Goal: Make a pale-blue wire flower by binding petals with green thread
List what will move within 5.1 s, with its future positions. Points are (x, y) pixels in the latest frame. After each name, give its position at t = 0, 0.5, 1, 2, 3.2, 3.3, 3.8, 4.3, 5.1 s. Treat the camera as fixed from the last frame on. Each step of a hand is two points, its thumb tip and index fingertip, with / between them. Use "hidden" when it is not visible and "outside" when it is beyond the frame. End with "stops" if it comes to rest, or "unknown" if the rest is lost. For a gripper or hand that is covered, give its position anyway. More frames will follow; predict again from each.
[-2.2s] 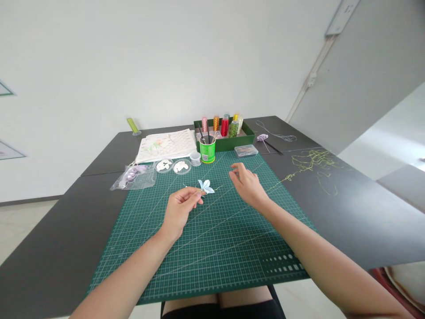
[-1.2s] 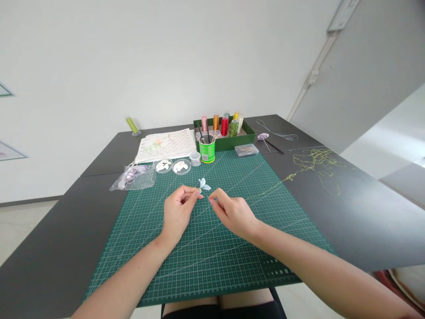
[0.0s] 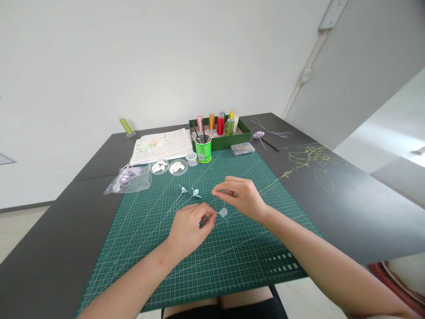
pale-blue wire flower: (222, 213) (221, 213) (203, 191) (198, 189) (223, 218) (222, 217) (208, 199) (194, 184) (209, 198)
left hand: (210, 215)/(212, 221) (210, 215)/(212, 220) (194, 196)/(196, 202) (193, 192)/(193, 196) (212, 217)/(212, 223) (211, 217)/(211, 223) (198, 203)/(200, 208) (188, 189)/(187, 193) (202, 201)/(202, 205)
right hand: (214, 191)/(213, 195) (210, 192)/(212, 196) (206, 198)/(206, 201) (208, 205)/(206, 210) (215, 190)/(214, 193) (214, 190)/(214, 193) (211, 194)/(211, 198) (207, 203)/(206, 208) (217, 204)/(212, 207)

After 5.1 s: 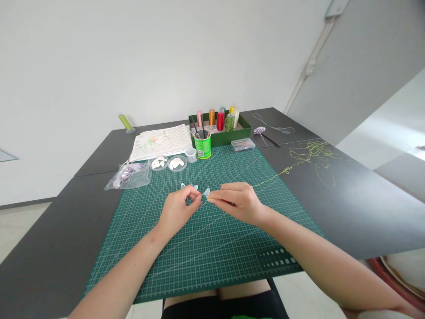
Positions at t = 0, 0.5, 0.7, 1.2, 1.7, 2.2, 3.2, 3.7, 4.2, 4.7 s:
pale-blue wire flower: (206, 193) (219, 209) (222, 214) (220, 214) (198, 190) (188, 180) (219, 212) (223, 218) (210, 203) (192, 184)
long green thread: (272, 179) (274, 179) (273, 179) (269, 180) (265, 181) (262, 181) (268, 180) (267, 180) (265, 181) (263, 183)
left hand: (199, 197)/(200, 200) (208, 211)/(210, 216) (211, 214)/(212, 219) (210, 213)/(209, 219) (188, 195)/(191, 200) (182, 185)/(183, 189) (208, 211)/(209, 216) (211, 216)/(212, 223) (199, 204)/(200, 209) (183, 189)/(186, 194)
right hand: (212, 199)/(208, 202) (216, 186)/(214, 189) (216, 184)/(214, 188) (211, 185)/(212, 189) (204, 196)/(204, 202) (200, 210)/(199, 217) (215, 185)/(214, 191) (214, 182)/(213, 187) (208, 189)/(210, 194) (206, 198)/(206, 204)

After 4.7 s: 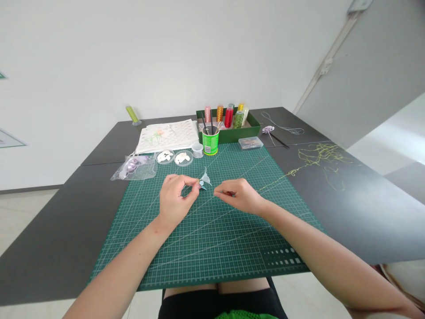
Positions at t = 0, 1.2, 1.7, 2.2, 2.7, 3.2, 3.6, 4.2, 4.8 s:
pale-blue wire flower: (205, 178) (217, 188) (229, 200) (235, 211) (219, 191) (204, 177) (206, 177) (218, 188) (235, 210)
long green thread: (277, 181) (283, 179) (283, 177) (282, 177) (278, 179) (278, 180) (282, 178) (286, 177) (287, 178)
left hand: (195, 182)/(198, 187) (209, 192)/(209, 195) (217, 203)/(218, 209) (222, 212)/(223, 217) (208, 194)/(210, 199) (197, 181)/(197, 183) (198, 181)/(198, 183) (209, 192)/(210, 195) (222, 209)/(223, 214)
right hand: (216, 193)/(216, 198) (225, 189)/(223, 193) (228, 181)/(227, 187) (223, 182)/(222, 186) (218, 190)/(220, 195) (214, 198)/(214, 204) (215, 202)/(217, 209) (225, 191)/(224, 197) (229, 182)/(229, 188)

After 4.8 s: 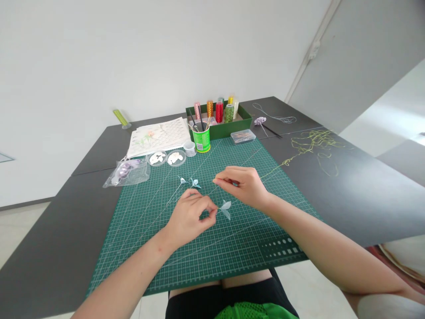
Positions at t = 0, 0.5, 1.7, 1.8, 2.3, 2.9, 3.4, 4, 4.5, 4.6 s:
pale-blue wire flower: (225, 208) (225, 210) (199, 182) (199, 181) (199, 182) (198, 179) (202, 181) (205, 181) stops
left hand: (212, 208)/(213, 214) (210, 210)/(212, 216) (189, 186)/(191, 189) (189, 186)/(192, 188) (189, 186)/(193, 185) (191, 183)/(194, 185) (198, 185)/(198, 189) (201, 186)/(202, 190) stops
right hand: (215, 180)/(217, 186) (212, 180)/(215, 185) (205, 215)/(212, 219) (205, 216)/(212, 220) (205, 216)/(212, 219) (217, 185)/(204, 160) (197, 194)/(196, 187) (196, 188)/(203, 185) (198, 186)/(202, 186) (199, 185)/(203, 186)

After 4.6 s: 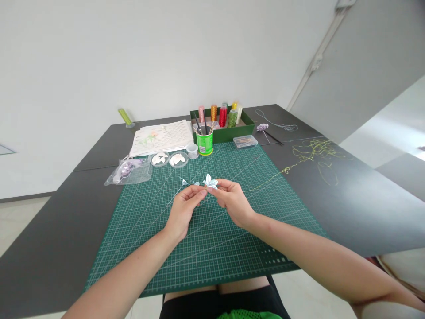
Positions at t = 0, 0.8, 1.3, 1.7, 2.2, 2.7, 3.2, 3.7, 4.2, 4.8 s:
pale-blue wire flower: (210, 183) (203, 179) (197, 176) (214, 198) (222, 212) (220, 205) (199, 178) (195, 176) (197, 179) (217, 200)
left hand: (208, 191)/(208, 193) (200, 186)/(202, 191) (192, 180)/(192, 191) (209, 200)/(208, 207) (217, 213)/(216, 221) (213, 207)/(211, 213) (194, 184)/(194, 194) (191, 182)/(192, 186) (193, 183)/(193, 190) (209, 203)/(210, 209)
right hand: (205, 188)/(207, 189) (205, 187)/(206, 191) (212, 190)/(208, 194) (215, 192)/(210, 194) (212, 187)/(213, 190) (213, 186)/(215, 190) (209, 194)/(210, 198) (208, 195)/(209, 200) (210, 196)/(211, 198) (214, 186)/(216, 190)

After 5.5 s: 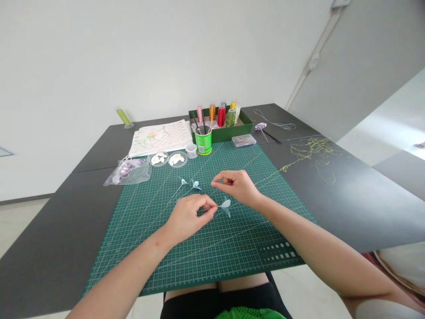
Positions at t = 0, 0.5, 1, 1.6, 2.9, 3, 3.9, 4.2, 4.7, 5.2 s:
pale-blue wire flower: (225, 206) (219, 198) (204, 182) (195, 174) (224, 207) (224, 207) (206, 184) (196, 174) (196, 173) (209, 185)
left hand: (213, 207)/(214, 213) (208, 204)/(209, 208) (196, 190)/(197, 194) (191, 181)/(190, 184) (213, 211)/(214, 216) (214, 211)/(214, 217) (198, 192)/(199, 196) (191, 182)/(191, 185) (192, 180)/(192, 183) (203, 191)/(203, 194)
right hand: (212, 183)/(214, 187) (210, 187)/(212, 190) (208, 190)/(213, 195) (208, 193)/(208, 197) (215, 185)/(213, 188) (215, 185)/(213, 188) (211, 187)/(210, 190) (208, 195)/(206, 199) (209, 197)/(208, 202) (214, 193)/(212, 197)

